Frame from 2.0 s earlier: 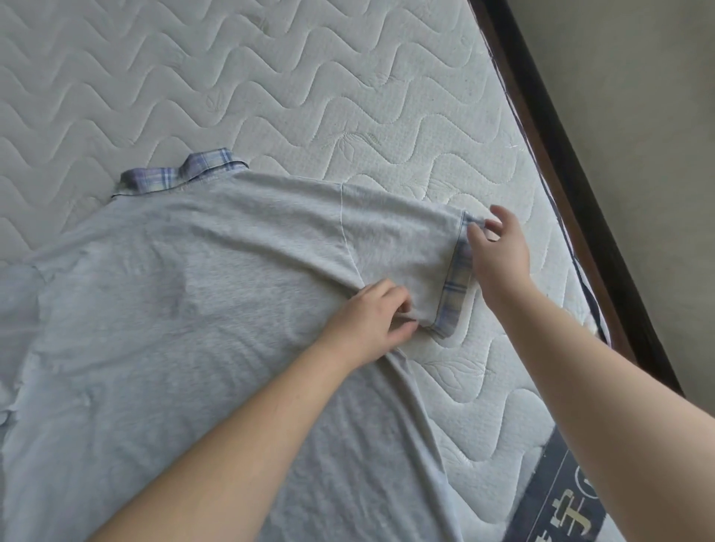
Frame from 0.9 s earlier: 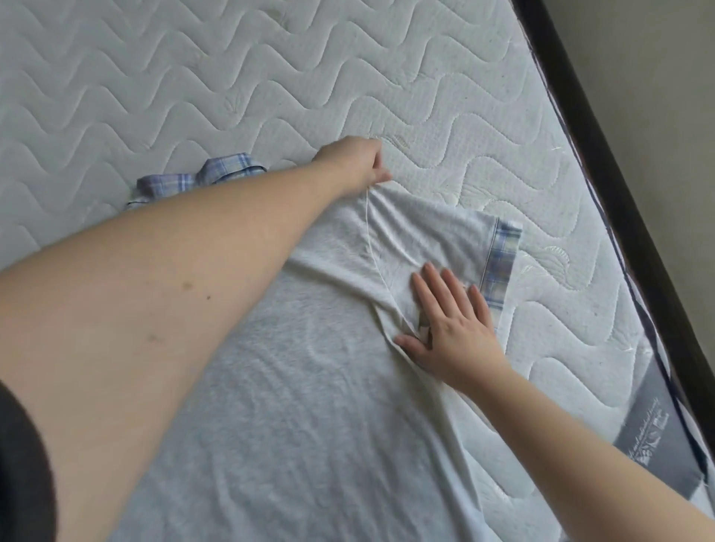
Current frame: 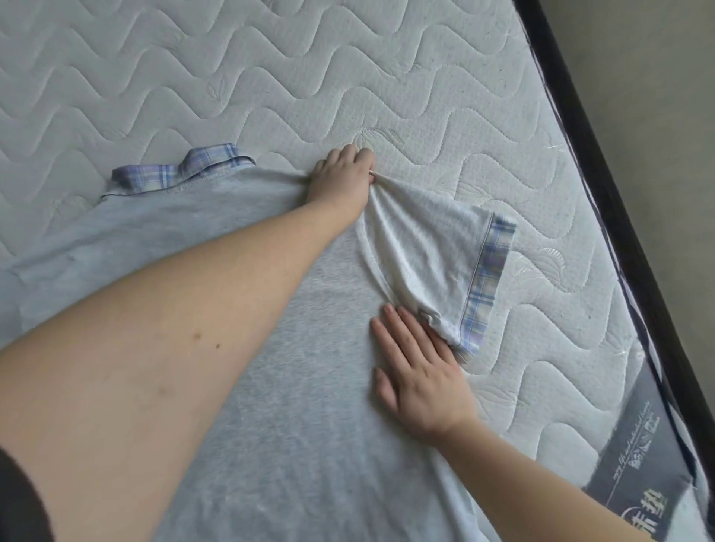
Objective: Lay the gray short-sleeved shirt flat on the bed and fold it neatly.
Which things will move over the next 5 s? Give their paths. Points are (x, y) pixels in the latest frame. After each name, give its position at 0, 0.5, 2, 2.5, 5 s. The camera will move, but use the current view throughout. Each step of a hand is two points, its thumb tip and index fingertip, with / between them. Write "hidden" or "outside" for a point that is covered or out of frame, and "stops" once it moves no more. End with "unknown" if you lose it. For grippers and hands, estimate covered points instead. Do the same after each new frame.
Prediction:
gray short-sleeved shirt with plaid trim: (251, 402) (224, 428) (215, 441) (222, 427) (177, 432)
left hand: (367, 170)/(364, 167) (336, 289)/(328, 241) outside outside (273, 208)/(266, 205)
right hand: (380, 363)/(382, 315) (382, 363)/(380, 314) outside outside (200, 344)/(202, 335)

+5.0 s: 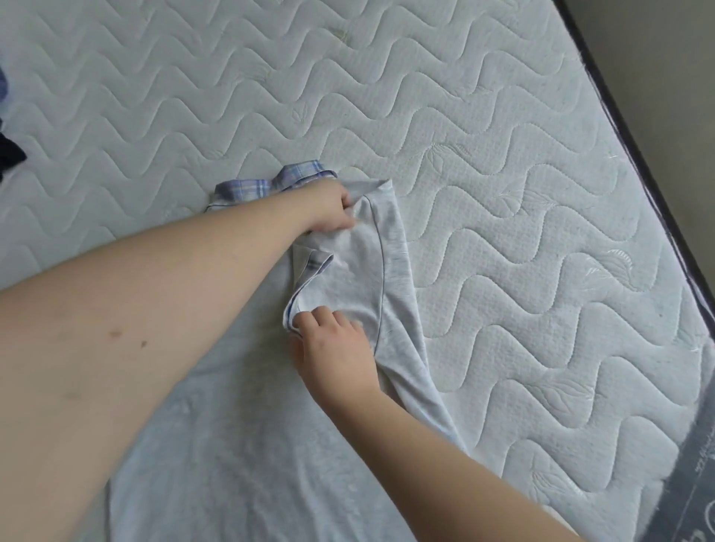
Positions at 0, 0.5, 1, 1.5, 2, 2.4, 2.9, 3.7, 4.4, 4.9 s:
gray short-sleeved shirt with plaid trim: (279, 413) (288, 437) (287, 426) (285, 428) (294, 457) (294, 466) (288, 478) (276, 477) (270, 478) (284, 431)
left hand: (352, 216)/(343, 214) (384, 270)/(377, 275) (441, 400)/(431, 403) (446, 464)/(430, 448) outside outside outside outside (292, 417)/(287, 413) (293, 299)/(293, 290)
right hand: (303, 334)/(301, 327) (417, 410)/(435, 371) (442, 507)/(454, 496) outside outside outside outside outside outside/(420, 501) (389, 453)/(401, 406)

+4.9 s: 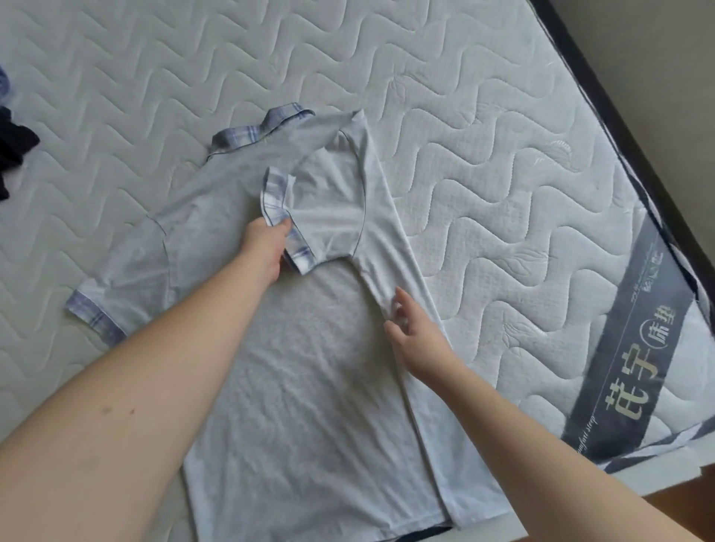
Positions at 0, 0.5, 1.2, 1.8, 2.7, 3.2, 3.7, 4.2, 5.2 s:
gray short-sleeved shirt with plaid trim: (302, 324) (304, 314) (310, 312) (304, 312) (298, 304) (301, 310) (297, 316) (296, 328) (288, 317)
left hand: (293, 222)/(292, 217) (281, 191)/(253, 179) (367, 120)/(349, 118) (369, 134)/(347, 129) (392, 306)/(383, 312) (404, 338)/(391, 337) (417, 398)/(415, 407) (456, 476)/(442, 480) (382, 343)/(371, 332)
right hand: (387, 322)/(393, 291) (412, 262)/(414, 249) (404, 253)/(409, 261) (411, 249)/(412, 261) (419, 289)/(441, 304) (428, 342)/(448, 349) (452, 407)/(472, 412) (483, 477)/(500, 487) (449, 369)/(454, 350)

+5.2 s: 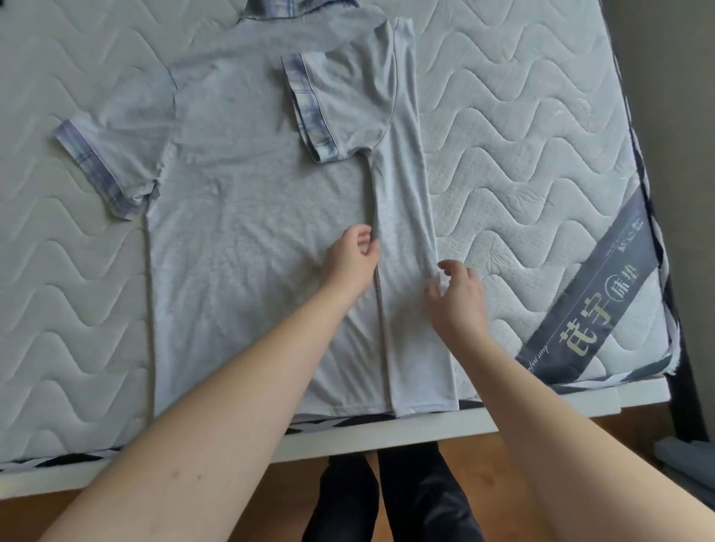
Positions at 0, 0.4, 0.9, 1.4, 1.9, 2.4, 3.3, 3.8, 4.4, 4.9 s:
gray short-sleeved shirt with plaid trim: (290, 196) (294, 204) (291, 206) (294, 205) (290, 212) (297, 216) (294, 204) (292, 200) (282, 186) (293, 180)
left hand: (375, 244)/(365, 235) (385, 204)/(372, 208) (370, 174)/(363, 174) (367, 158)/(360, 167) (365, 167)/(357, 174) (309, 174)/(308, 174) (179, 55)/(175, 55) (161, 52)/(164, 54) (137, 112)/(135, 117) (165, 53)/(182, 46)
right hand: (432, 278)/(440, 265) (417, 204)/(426, 207) (416, 197)/(430, 205) (415, 193)/(429, 208) (413, 189)/(435, 210) (422, 171)/(431, 198) (211, 86)/(212, 59) (208, 75)/(207, 54) (210, 64)/(207, 60) (218, 41)/(219, 65)

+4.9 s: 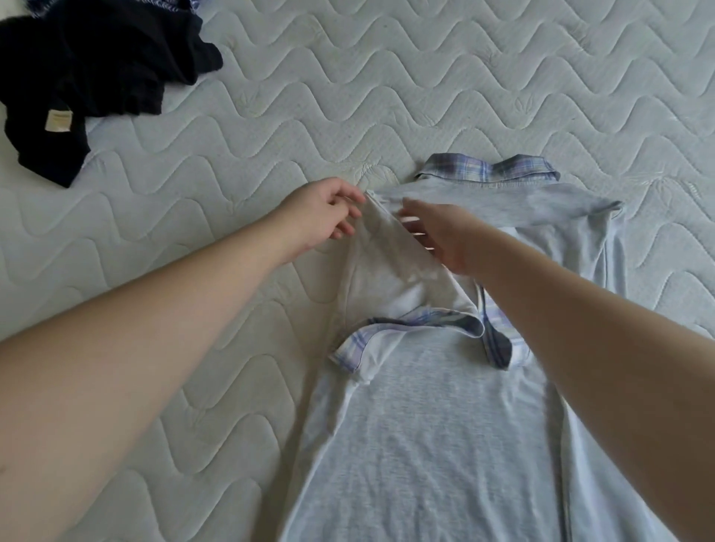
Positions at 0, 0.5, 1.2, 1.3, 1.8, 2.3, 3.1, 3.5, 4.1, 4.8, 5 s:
gray short-sleeved shirt with plaid trim: (475, 397) (477, 391) (491, 395) (488, 395) (481, 396) (484, 401) (490, 404) (488, 396) (491, 397) (493, 406) (495, 416)
left hand: (339, 208)/(361, 204) (374, 211)/(381, 206) (375, 202)/(364, 200) (372, 211)/(362, 202) (380, 205)/(367, 201) (384, 194)/(356, 177) (373, 203)/(365, 196) (376, 205)/(374, 195) (383, 194)/(361, 182) (390, 312)/(366, 301) (398, 343)/(376, 330)
right hand: (400, 200)/(392, 223) (420, 275)/(435, 264) (487, 274)/(501, 271) (481, 281)/(507, 277) (484, 281)/(485, 281) (492, 292)/(505, 294) (507, 312)/(529, 301) (511, 275)/(520, 295) (524, 282)/(535, 284) (398, 392)/(406, 403) (359, 439)/(367, 434)

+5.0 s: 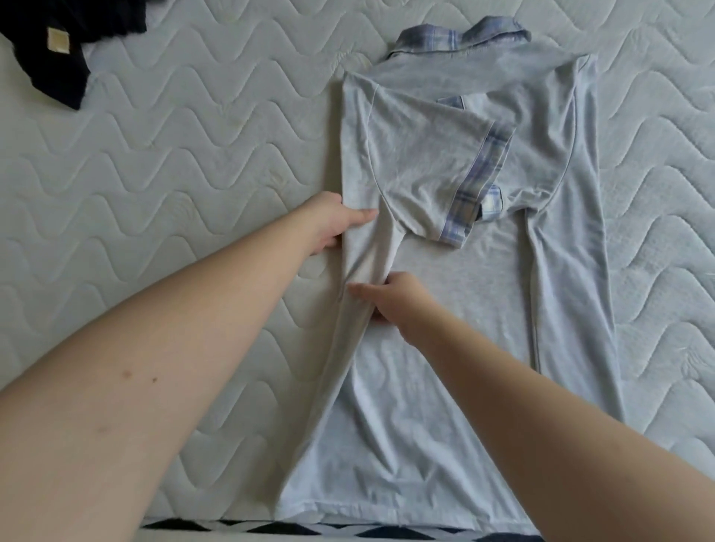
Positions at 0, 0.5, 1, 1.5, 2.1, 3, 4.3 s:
gray short-sleeved shirt with plaid trim: (469, 263) (470, 264) (470, 270) (471, 272) (473, 273) stops
left hand: (379, 211)/(362, 210) (358, 264)/(354, 267) (361, 281)/(356, 282) (373, 323)/(370, 320) (370, 343)/(367, 336) (380, 418)/(369, 413) (364, 462)/(359, 456)
right hand: (349, 287)/(358, 289) (375, 315)/(371, 325) (371, 354)/(371, 353) (356, 419)/(354, 402) (360, 452)/(356, 429) (400, 465)/(397, 471) (390, 360)/(405, 373)

